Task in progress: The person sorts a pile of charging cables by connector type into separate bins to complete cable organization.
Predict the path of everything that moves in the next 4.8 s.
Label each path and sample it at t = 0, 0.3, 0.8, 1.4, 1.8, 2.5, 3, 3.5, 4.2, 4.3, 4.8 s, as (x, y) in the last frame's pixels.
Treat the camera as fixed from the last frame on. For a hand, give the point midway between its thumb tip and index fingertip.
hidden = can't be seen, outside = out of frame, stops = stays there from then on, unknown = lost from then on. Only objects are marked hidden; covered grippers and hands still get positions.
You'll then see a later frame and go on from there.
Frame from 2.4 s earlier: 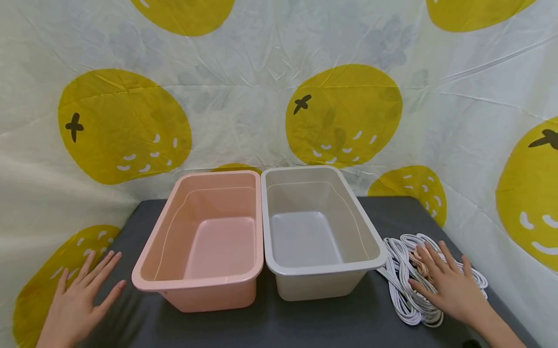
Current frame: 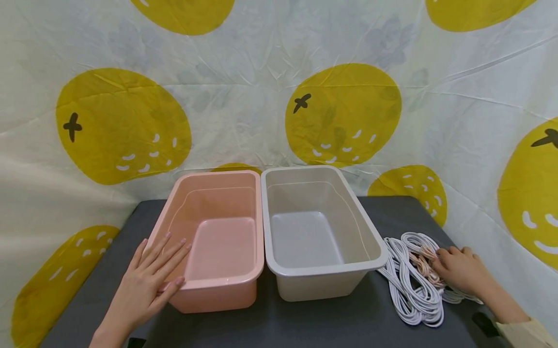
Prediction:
small coiled white charging cable: (444, 258) (444, 259) (443, 258) (443, 258) (447, 253) (449, 238) (446, 218) (424, 199) (386, 182) (380, 181) (350, 176)
right hand: (443, 260) (443, 266) (447, 262) (450, 263) (455, 253) (443, 236) (441, 220) (420, 202) (385, 185) (380, 184) (352, 184)

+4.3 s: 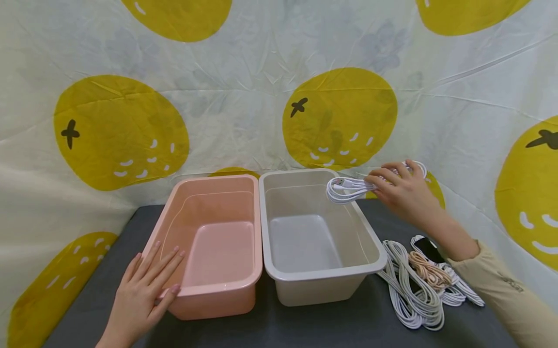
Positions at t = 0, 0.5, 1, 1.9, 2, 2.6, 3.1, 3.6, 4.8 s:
small coiled white charging cable: (377, 183) (347, 179) (326, 186) (314, 191) (313, 191) (294, 241) stops
right hand: (377, 186) (349, 186) (330, 191) (323, 192) (323, 192) (330, 193) (340, 192) (378, 201) (439, 228)

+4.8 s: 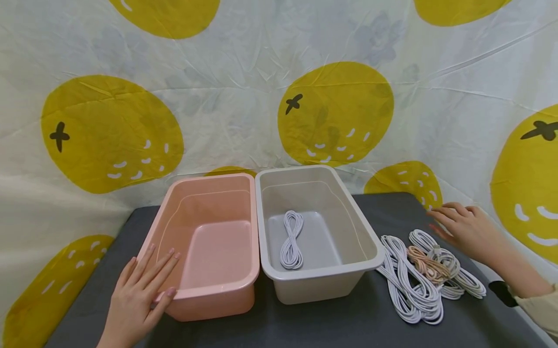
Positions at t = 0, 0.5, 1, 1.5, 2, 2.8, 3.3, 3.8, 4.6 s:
coiled white charging cable: (411, 274) (411, 274) (411, 274) (411, 274) (411, 274) (410, 273) (410, 272) (413, 265) (419, 246)
right hand: (436, 223) (427, 248) (411, 263) (408, 267) (407, 271) (411, 276) (415, 274) (422, 264) (425, 245)

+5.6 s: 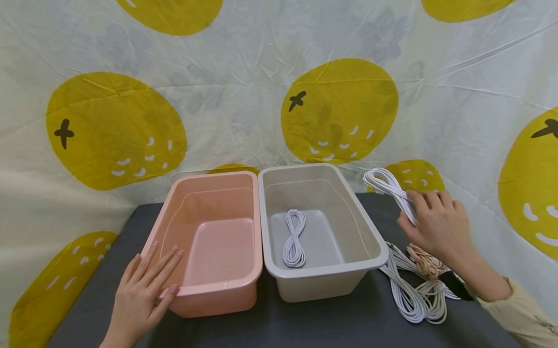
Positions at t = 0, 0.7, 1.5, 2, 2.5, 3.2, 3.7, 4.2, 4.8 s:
coiled white charging cable: (407, 206) (367, 181) (330, 177) (313, 201) (313, 235) stops
right hand: (416, 203) (379, 181) (335, 173) (321, 166) (331, 170) (363, 179) (389, 189) (413, 214) (412, 246)

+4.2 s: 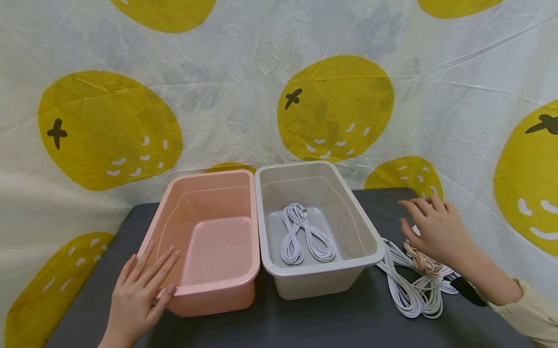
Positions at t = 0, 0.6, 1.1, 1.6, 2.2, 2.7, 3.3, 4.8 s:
large coiled white charging cable: (395, 277) (395, 277) (395, 277) (395, 277) (395, 277) (395, 274) (406, 268) (420, 253)
right hand: (408, 211) (408, 242) (398, 266) (396, 273) (391, 276) (393, 280) (401, 273) (420, 250)

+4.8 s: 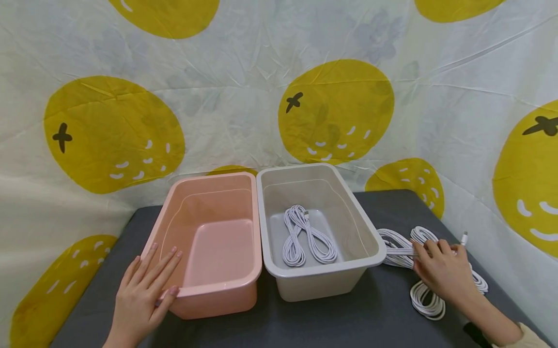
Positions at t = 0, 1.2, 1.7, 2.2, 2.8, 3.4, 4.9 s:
large coiled white charging cable: (421, 253) (418, 202) (396, 184) (367, 178) (335, 182) (316, 189) (303, 238)
right hand: (422, 251) (424, 205) (401, 185) (371, 178) (338, 185) (323, 189) (350, 188)

